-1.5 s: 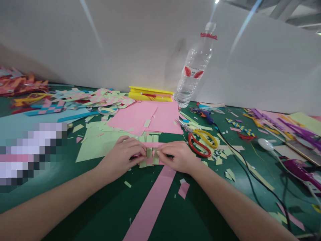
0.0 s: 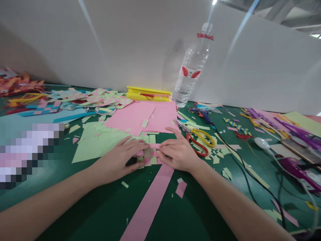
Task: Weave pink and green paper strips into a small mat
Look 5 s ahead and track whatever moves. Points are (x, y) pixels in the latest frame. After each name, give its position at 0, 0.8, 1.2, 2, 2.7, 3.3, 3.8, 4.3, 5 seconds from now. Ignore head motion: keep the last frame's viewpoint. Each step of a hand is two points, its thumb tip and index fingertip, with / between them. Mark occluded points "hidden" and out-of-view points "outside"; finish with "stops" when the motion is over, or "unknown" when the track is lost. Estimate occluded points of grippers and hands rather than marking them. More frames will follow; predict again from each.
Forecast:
short pink paper strip: (153, 146) (151, 144) (148, 144) (147, 144) (149, 144) (148, 144) (148, 144) (148, 146) (147, 147)
left hand: (144, 164)/(151, 148) (137, 154)/(147, 146) (133, 155)/(136, 156) (140, 162)/(142, 159) (141, 164)/(143, 156) (141, 169)/(144, 155) (140, 166)/(142, 155) (141, 167)/(142, 156) (143, 169)/(147, 166)
right hand: (158, 151)/(163, 160) (162, 148)/(159, 151) (151, 165)/(151, 137) (148, 170)/(148, 139) (151, 168)/(150, 139) (150, 169)/(148, 143) (149, 167)/(150, 143) (155, 149)/(155, 144) (157, 147)/(152, 148)

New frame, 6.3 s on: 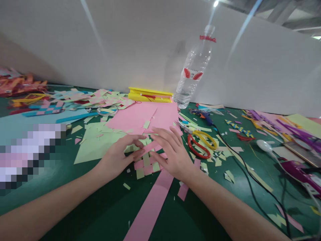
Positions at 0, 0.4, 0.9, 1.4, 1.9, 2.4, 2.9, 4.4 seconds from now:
short pink paper strip: (146, 149) (141, 142) (137, 137) (137, 136) (134, 136) (134, 137) (136, 140) (138, 137)
left hand: (143, 148)/(146, 138) (139, 144)/(138, 141) (134, 140)/(134, 147) (133, 140)/(134, 135) (127, 141)/(130, 139) (127, 142)/(131, 139) (136, 146)/(134, 144) (138, 141)/(141, 141)
right hand: (152, 151)/(149, 138) (156, 148)/(152, 136) (157, 145)/(147, 143) (153, 131)/(147, 133) (144, 142)/(137, 140) (142, 142)/(138, 141) (143, 138)/(140, 138) (142, 138)/(139, 138)

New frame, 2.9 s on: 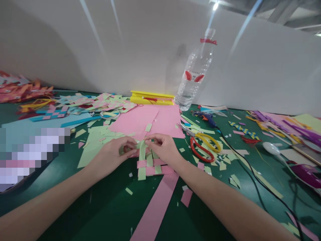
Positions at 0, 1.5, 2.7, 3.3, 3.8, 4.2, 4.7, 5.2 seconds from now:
short pink paper strip: (138, 143) (140, 141) (140, 140) (154, 150) (156, 153) (155, 153) stops
left hand: (138, 150)/(137, 148) (141, 145)/(143, 145) (140, 149)/(141, 145) (145, 159)/(150, 151) (147, 181)/(158, 156) (149, 177)/(156, 157) (147, 167)/(153, 149) (142, 157)/(152, 155)
right hand: (145, 142)/(142, 142) (145, 142)/(142, 141) (144, 143)/(140, 143) (153, 135)/(149, 133) (160, 138)/(154, 138) (162, 147)/(157, 149) (161, 147)/(157, 148) (161, 153)/(157, 149)

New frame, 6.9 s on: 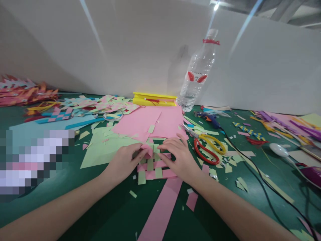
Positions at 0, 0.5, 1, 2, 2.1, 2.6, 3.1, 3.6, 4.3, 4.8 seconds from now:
left hand: (147, 149)/(149, 157) (146, 151)/(145, 158) (147, 150)/(147, 157) (148, 151)/(148, 157) (148, 151)/(148, 156) (149, 152)/(152, 157) (146, 164)/(148, 143) (145, 194)/(151, 152) (146, 182)/(153, 151) (149, 174)/(152, 143)
right hand: (159, 154)/(157, 152) (158, 154)/(156, 148) (158, 154)/(156, 155) (158, 156)/(156, 155) (159, 157)/(156, 152) (155, 163)/(154, 150) (157, 170)/(154, 153) (161, 185)/(158, 155) (160, 183)/(158, 157) (160, 181)/(160, 158)

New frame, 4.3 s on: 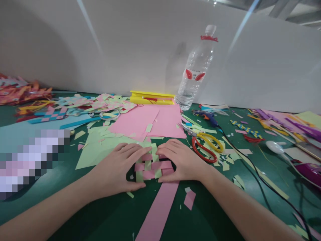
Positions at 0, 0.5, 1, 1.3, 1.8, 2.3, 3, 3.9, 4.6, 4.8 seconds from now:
short pink paper strip: (148, 157) (149, 156) (149, 157) (150, 157) (160, 157) (151, 159) (149, 158) stops
left hand: (143, 182)/(150, 151) (146, 174)/(149, 143) (148, 170)/(147, 145) (146, 171)/(149, 153) (149, 170)/(155, 152) (147, 169)/(153, 154) (151, 177)/(152, 152) (151, 175)/(151, 155) (148, 185)/(152, 148) (140, 165)/(131, 158)
right hand: (157, 183)/(155, 157) (157, 181)/(158, 158) (157, 171)/(161, 157) (156, 168)/(159, 158) (162, 155)/(165, 159) (161, 159)/(165, 166) (157, 185)/(158, 160) (153, 182)/(152, 155) (156, 182)/(153, 155) (158, 178)/(156, 154)

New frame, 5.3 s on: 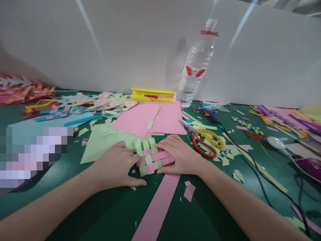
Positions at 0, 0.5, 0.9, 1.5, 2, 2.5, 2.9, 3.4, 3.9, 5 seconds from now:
left hand: (146, 182)/(133, 168) (144, 171)/(135, 164) (144, 169)/(138, 158) (146, 167)/(139, 159) (147, 160)/(140, 153) (149, 178)/(156, 150) (149, 176)/(157, 151) (149, 176)/(156, 147) (147, 166)/(153, 150) (150, 164)/(147, 147)
right hand: (157, 173)/(153, 148) (155, 173)/(154, 148) (156, 173)/(154, 146) (155, 172)/(154, 147) (154, 173)/(151, 149) (156, 165)/(155, 159) (158, 161)/(158, 163) (156, 173)/(154, 153) (156, 169)/(158, 151) (156, 167)/(161, 153)

